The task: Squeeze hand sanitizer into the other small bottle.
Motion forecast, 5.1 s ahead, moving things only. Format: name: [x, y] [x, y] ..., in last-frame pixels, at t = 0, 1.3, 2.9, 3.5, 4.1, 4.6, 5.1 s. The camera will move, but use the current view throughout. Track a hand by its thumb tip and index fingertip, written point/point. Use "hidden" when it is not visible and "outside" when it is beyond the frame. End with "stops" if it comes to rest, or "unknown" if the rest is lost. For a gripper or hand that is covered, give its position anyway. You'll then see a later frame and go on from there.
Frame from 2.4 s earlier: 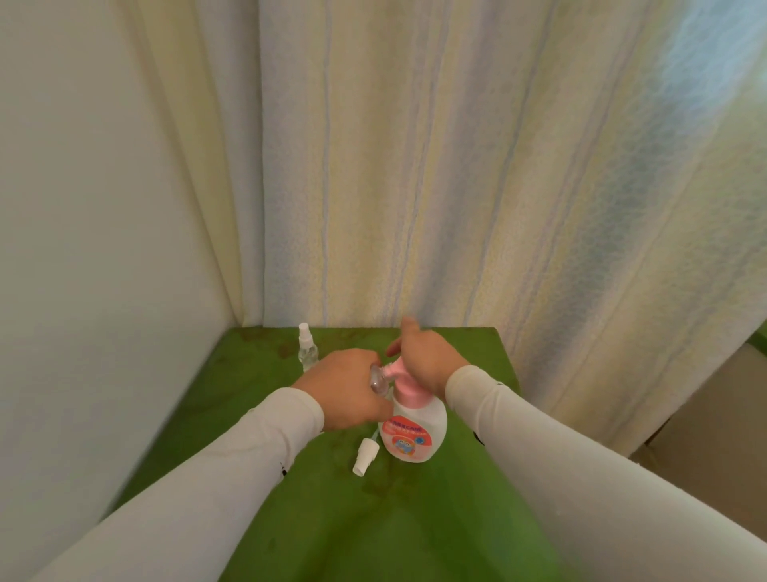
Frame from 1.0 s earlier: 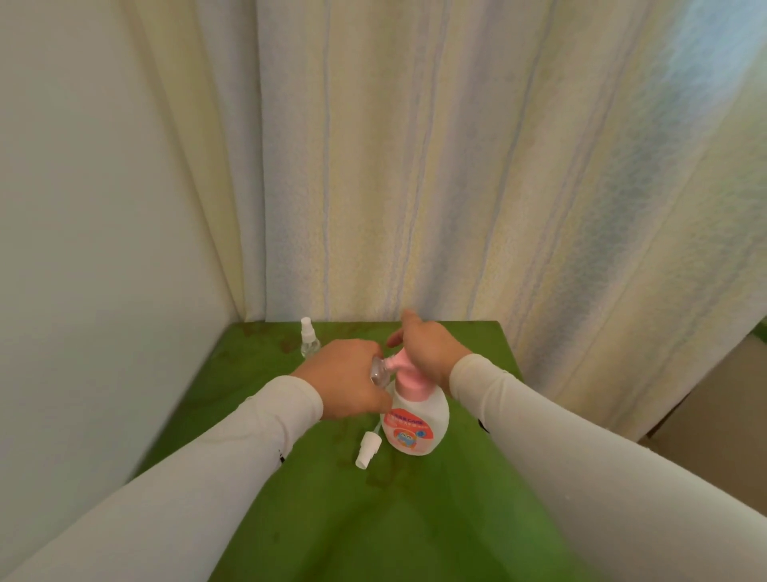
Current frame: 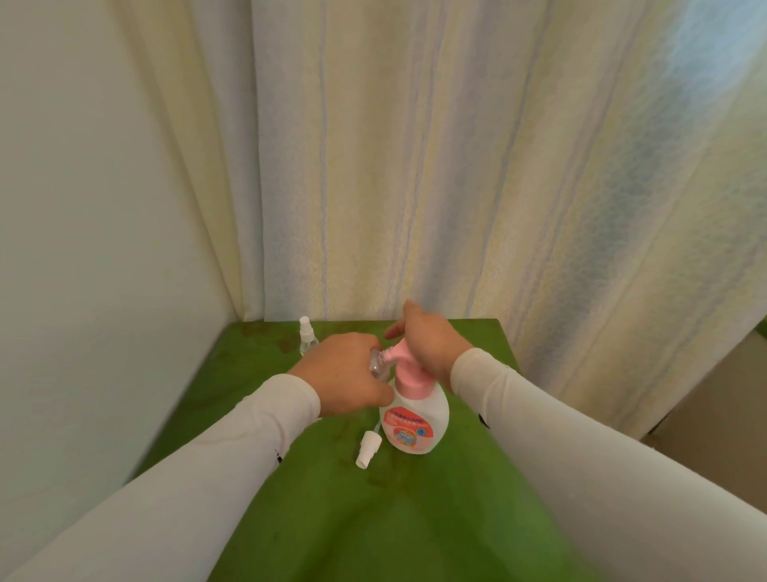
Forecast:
right hand: [391, 328]/[389, 331] [393, 332]/[390, 332] [399, 308]/[388, 331] [392, 341]/[391, 337] [401, 307]/[385, 335] [398, 317]/[390, 333] [396, 330]/[393, 334]

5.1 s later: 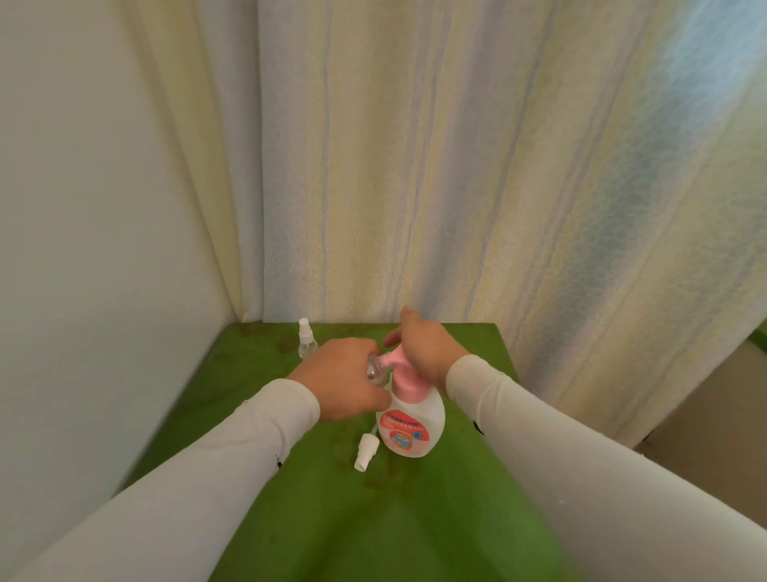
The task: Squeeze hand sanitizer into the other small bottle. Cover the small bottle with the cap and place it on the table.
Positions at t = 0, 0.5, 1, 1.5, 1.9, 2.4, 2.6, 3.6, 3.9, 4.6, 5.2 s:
clear plastic bottle with label: [374, 371] [374, 376] [373, 376] [368, 371] [343, 383] [322, 389] [305, 403] [241, 449] [241, 457] [279, 484] [302, 481]
white spray cap with tube: [367, 450] [367, 450] [367, 450] [367, 450] [367, 450] [367, 450] [367, 450] [318, 408] [356, 276] [430, 264] [355, 389]
left hand: [385, 395]/[370, 380] [385, 400]/[372, 384] [386, 401]/[372, 387] [384, 393]/[372, 378] [373, 393]/[365, 375] [356, 372]/[345, 356] [342, 385]/[328, 367] [281, 437]/[268, 412] [279, 442]/[274, 412] [326, 469]/[316, 438] [358, 461]/[349, 423]
right hand: [395, 333]/[392, 337] [387, 346]/[391, 337] [391, 337]/[389, 333] [404, 311]/[390, 329] [414, 289]/[389, 328] [417, 292]/[415, 314] [398, 332]/[396, 356] [320, 412]/[313, 394] [340, 278]/[344, 236] [419, 253]/[414, 200] [342, 383]/[335, 366]

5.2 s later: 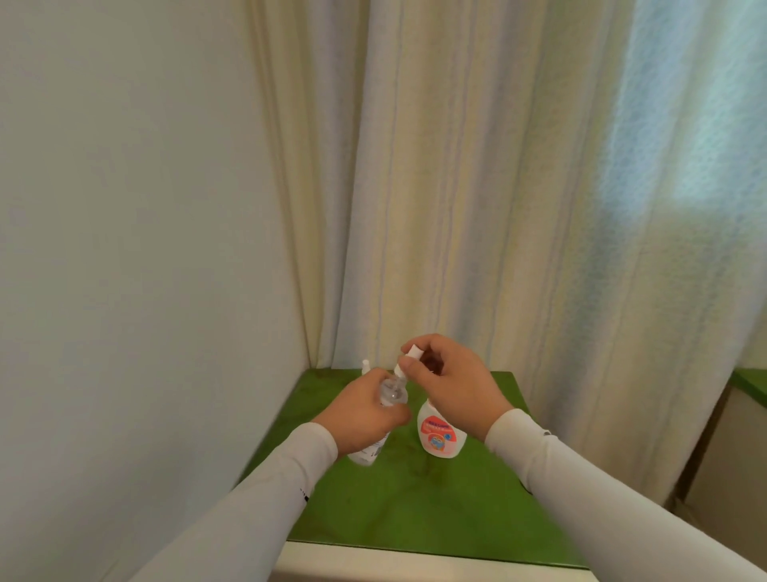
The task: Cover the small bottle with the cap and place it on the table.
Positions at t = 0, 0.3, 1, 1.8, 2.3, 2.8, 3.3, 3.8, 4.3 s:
clear plastic bottle with label: [380, 419] [385, 420] [398, 418] [401, 415] [388, 415] [395, 407] [411, 387] [348, 388] [342, 383]
white spray cap with tube: [409, 359] [417, 366] [435, 367] [442, 366] [427, 373] [432, 360] [429, 359] [349, 351] [335, 360]
left hand: [409, 408]/[404, 393] [417, 413]/[417, 390] [432, 418]/[436, 396] [435, 414]/[444, 389] [423, 411]/[424, 393] [438, 409]/[438, 382] [427, 383]/[413, 366] [370, 373]/[358, 370] [348, 375]/[340, 364]
right hand: [403, 357]/[400, 351] [401, 366]/[400, 362] [407, 356]/[423, 377] [407, 351]/[423, 368] [407, 375]/[412, 377] [407, 359]/[428, 370] [411, 352]/[426, 366] [415, 308]/[418, 332] [444, 326]/[444, 347]

